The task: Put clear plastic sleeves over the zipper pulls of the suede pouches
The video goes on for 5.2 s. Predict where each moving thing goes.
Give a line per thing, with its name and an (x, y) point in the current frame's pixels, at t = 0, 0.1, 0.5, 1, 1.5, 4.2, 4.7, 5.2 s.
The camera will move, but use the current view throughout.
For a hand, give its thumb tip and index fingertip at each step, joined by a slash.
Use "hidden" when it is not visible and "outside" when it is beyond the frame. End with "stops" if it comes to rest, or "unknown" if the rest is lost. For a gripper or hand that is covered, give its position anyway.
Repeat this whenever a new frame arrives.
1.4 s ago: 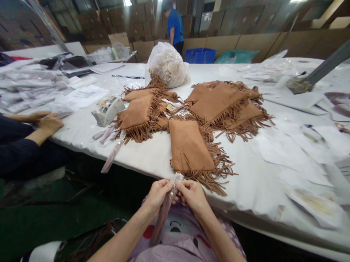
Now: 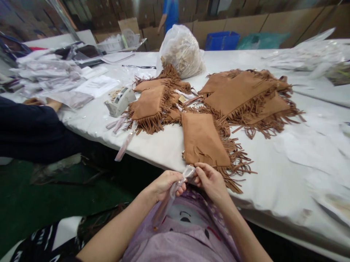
clear plastic sleeve: (174, 191) (172, 191) (173, 193) (181, 182) (187, 179) hidden hidden (190, 182)
right hand: (195, 168)/(193, 166) (194, 168)/(191, 165) (196, 169)/(194, 173) (202, 166)/(200, 168) (198, 168)/(192, 164) outside outside unknown

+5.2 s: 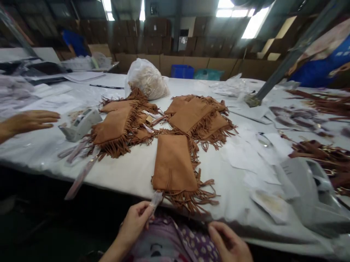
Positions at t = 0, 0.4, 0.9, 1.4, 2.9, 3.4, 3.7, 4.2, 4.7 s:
clear plastic sleeve: (154, 203) (154, 203) (154, 201) (153, 202) (151, 209) (151, 210) (151, 210) (153, 209) (149, 218)
left hand: (155, 202)/(156, 209) (152, 208)/(157, 207) (149, 210)/(155, 210) (149, 209)/(156, 209) (148, 202)/(150, 215) (151, 203)/(151, 212) (149, 205)/(147, 214) (151, 208)/(149, 214) (145, 233)/(144, 242)

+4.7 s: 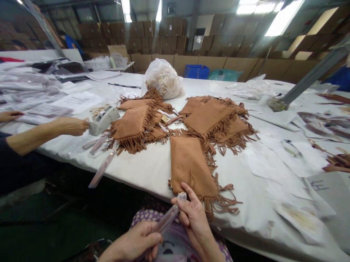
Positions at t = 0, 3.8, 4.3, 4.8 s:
brown fringed suede pouch: (191, 167) (56, 120) stops
brown fringed suede pouch: (208, 116) (208, 116) (197, 140) (186, 164)
clear plastic sleeve: hidden (282, 174) (270, 172) (258, 183)
right hand: (179, 197)/(181, 185) (307, 184)/(310, 185) (281, 180)/(283, 181) (255, 187)/(248, 188)

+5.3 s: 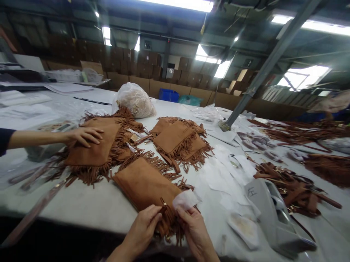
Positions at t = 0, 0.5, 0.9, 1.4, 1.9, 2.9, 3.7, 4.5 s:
clear plastic sleeve: (186, 200) (181, 204) (176, 203) (181, 205) (178, 203) (174, 209) (131, 254) (135, 256)
left hand: (162, 212)/(165, 217) (160, 206)/(161, 215) (163, 207)/(161, 213) (159, 211)/(161, 215) (161, 211)/(162, 220) (154, 225)/(156, 219) (140, 244)/(135, 261) (135, 259)/(136, 255)
right hand: (177, 206)/(176, 201) (172, 205)/(169, 207) (167, 209)/(166, 209) (174, 204)/(176, 202) (175, 202)/(174, 200) (162, 215)/(163, 218) (155, 237)/(151, 223) (157, 236)/(148, 232)

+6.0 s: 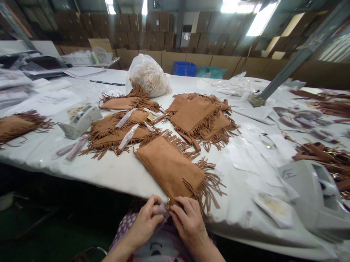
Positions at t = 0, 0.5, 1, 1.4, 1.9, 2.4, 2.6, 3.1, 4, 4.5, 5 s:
clear plastic sleeve: (162, 212) (161, 210) (162, 222) (161, 227) (153, 222) (161, 211) (152, 227) (157, 226) (155, 211) (158, 209) (159, 204)
left hand: (165, 216)/(162, 207) (164, 212)/(162, 208) (167, 216)/(168, 218) (167, 204)/(168, 208) (166, 193)/(166, 198) (166, 193)/(168, 198) (166, 196)/(169, 195) (166, 202)/(159, 209) (166, 202)/(156, 209) (162, 202)/(156, 207) (163, 214)/(158, 203)
right hand: (175, 209)/(171, 209) (175, 207)/(172, 209) (179, 210)/(176, 214) (176, 205)/(174, 210) (172, 200)/(171, 200) (171, 197)/(171, 198) (170, 197)/(171, 198) (171, 195)/(171, 198) (170, 193)/(172, 197) (169, 201)/(166, 185) (166, 205)/(158, 202)

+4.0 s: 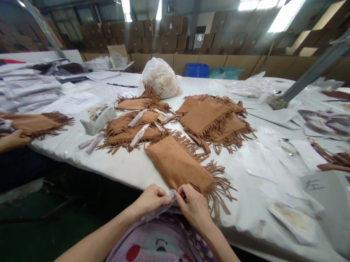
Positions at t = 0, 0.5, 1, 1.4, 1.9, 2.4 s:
clear plastic sleeve: (162, 207) (165, 205) (166, 200) (167, 205) (167, 204) (170, 204)
left hand: (173, 199)/(163, 205) (169, 199)/(163, 203) (169, 210)/(166, 200) (168, 204)/(166, 209) (169, 195)/(164, 205) (171, 201)/(167, 212)
right hand: (177, 192)/(179, 196) (176, 198)/(174, 183) (173, 202)/(166, 198) (171, 201)/(169, 206) (177, 205)/(167, 206) (184, 200)/(181, 193)

